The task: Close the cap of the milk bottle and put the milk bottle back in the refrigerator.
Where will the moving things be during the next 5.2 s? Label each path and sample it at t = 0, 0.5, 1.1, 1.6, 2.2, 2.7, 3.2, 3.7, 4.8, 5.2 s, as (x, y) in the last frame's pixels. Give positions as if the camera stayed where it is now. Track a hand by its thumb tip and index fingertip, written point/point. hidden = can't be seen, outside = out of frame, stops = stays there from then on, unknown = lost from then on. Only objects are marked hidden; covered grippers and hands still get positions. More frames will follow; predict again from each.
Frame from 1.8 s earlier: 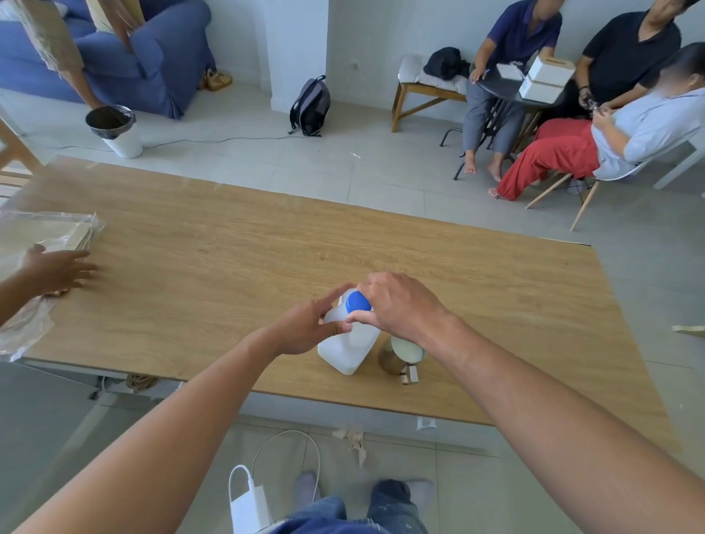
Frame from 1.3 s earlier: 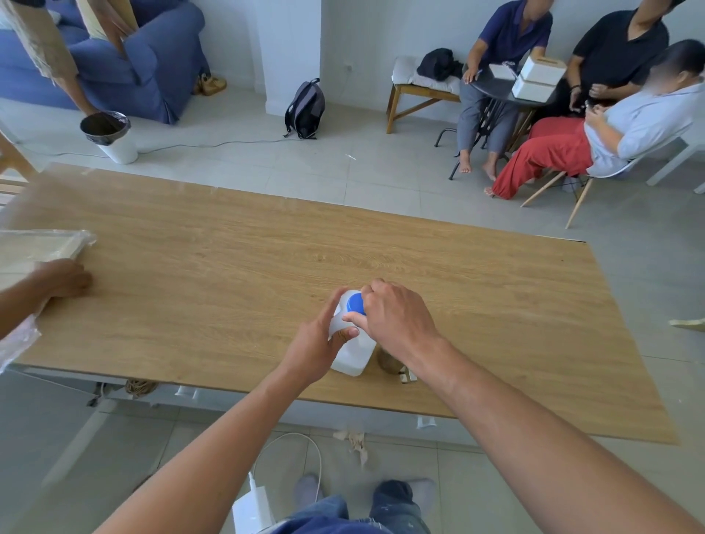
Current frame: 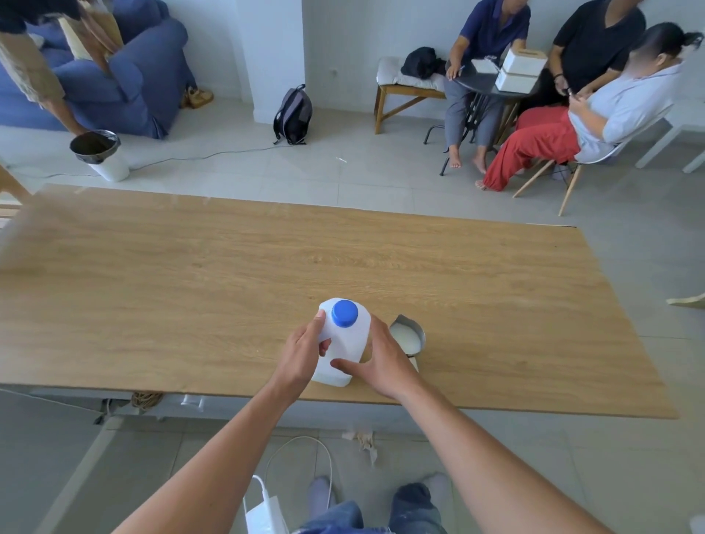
white plastic milk bottle: (340, 344) (357, 367) (433, 479) outside outside outside outside hidden hidden hidden
blue bottle cap: (345, 313) (362, 331) (445, 427) outside outside outside hidden hidden hidden hidden
left hand: (322, 312)/(322, 348) (341, 329)/(324, 365) (424, 414)/(393, 455) outside outside outside unknown
right hand: (329, 362)/(354, 314) (350, 387)/(370, 344) (422, 500)/(462, 453) outside outside outside unknown

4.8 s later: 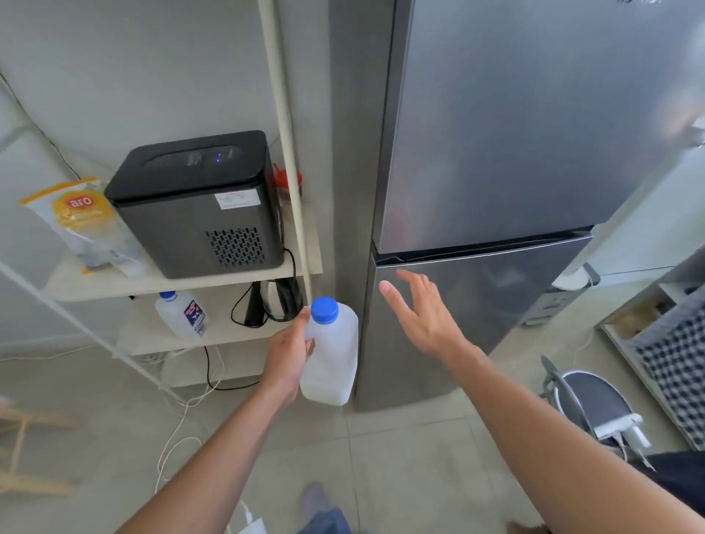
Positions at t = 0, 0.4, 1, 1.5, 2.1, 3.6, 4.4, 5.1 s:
white plastic milk bottle: (329, 355) (316, 324) (323, 314) (360, 330) (413, 372) (487, 402) hidden hidden
blue bottle cap: (324, 309) (316, 286) (327, 278) (365, 295) (432, 346) (488, 378) hidden hidden
grey lower refrigerator door: (463, 319) (452, 320) (456, 328) (476, 349) (523, 386) (530, 370) (524, 370) (470, 343)
left hand: (310, 309)/(314, 331) (304, 286)/(313, 307) (319, 279)/(315, 298) (355, 288)/(358, 311) (422, 336)/(412, 367) (485, 386)/(497, 394) (488, 388)/(491, 396) (407, 323)/(409, 321)
right hand: (387, 282)/(400, 272) (395, 236)/(399, 263) (396, 245)/(428, 278) (458, 296)/(498, 277) (546, 339)/(599, 314) (599, 360)/(635, 328) (584, 354)/(629, 324) (476, 304)/(530, 283)

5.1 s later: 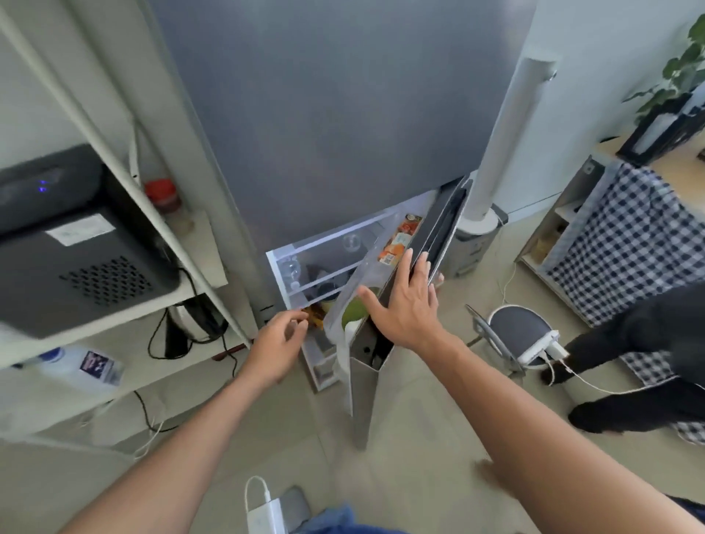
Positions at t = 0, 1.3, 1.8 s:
grey lower refrigerator door: (391, 314) (354, 307) (358, 307)
left hand: (306, 320)/(310, 316) (284, 286)/(260, 257) (295, 291)/(290, 247)
right hand: (361, 284)/(410, 248) (299, 274)/(324, 238) (327, 283)/(324, 237)

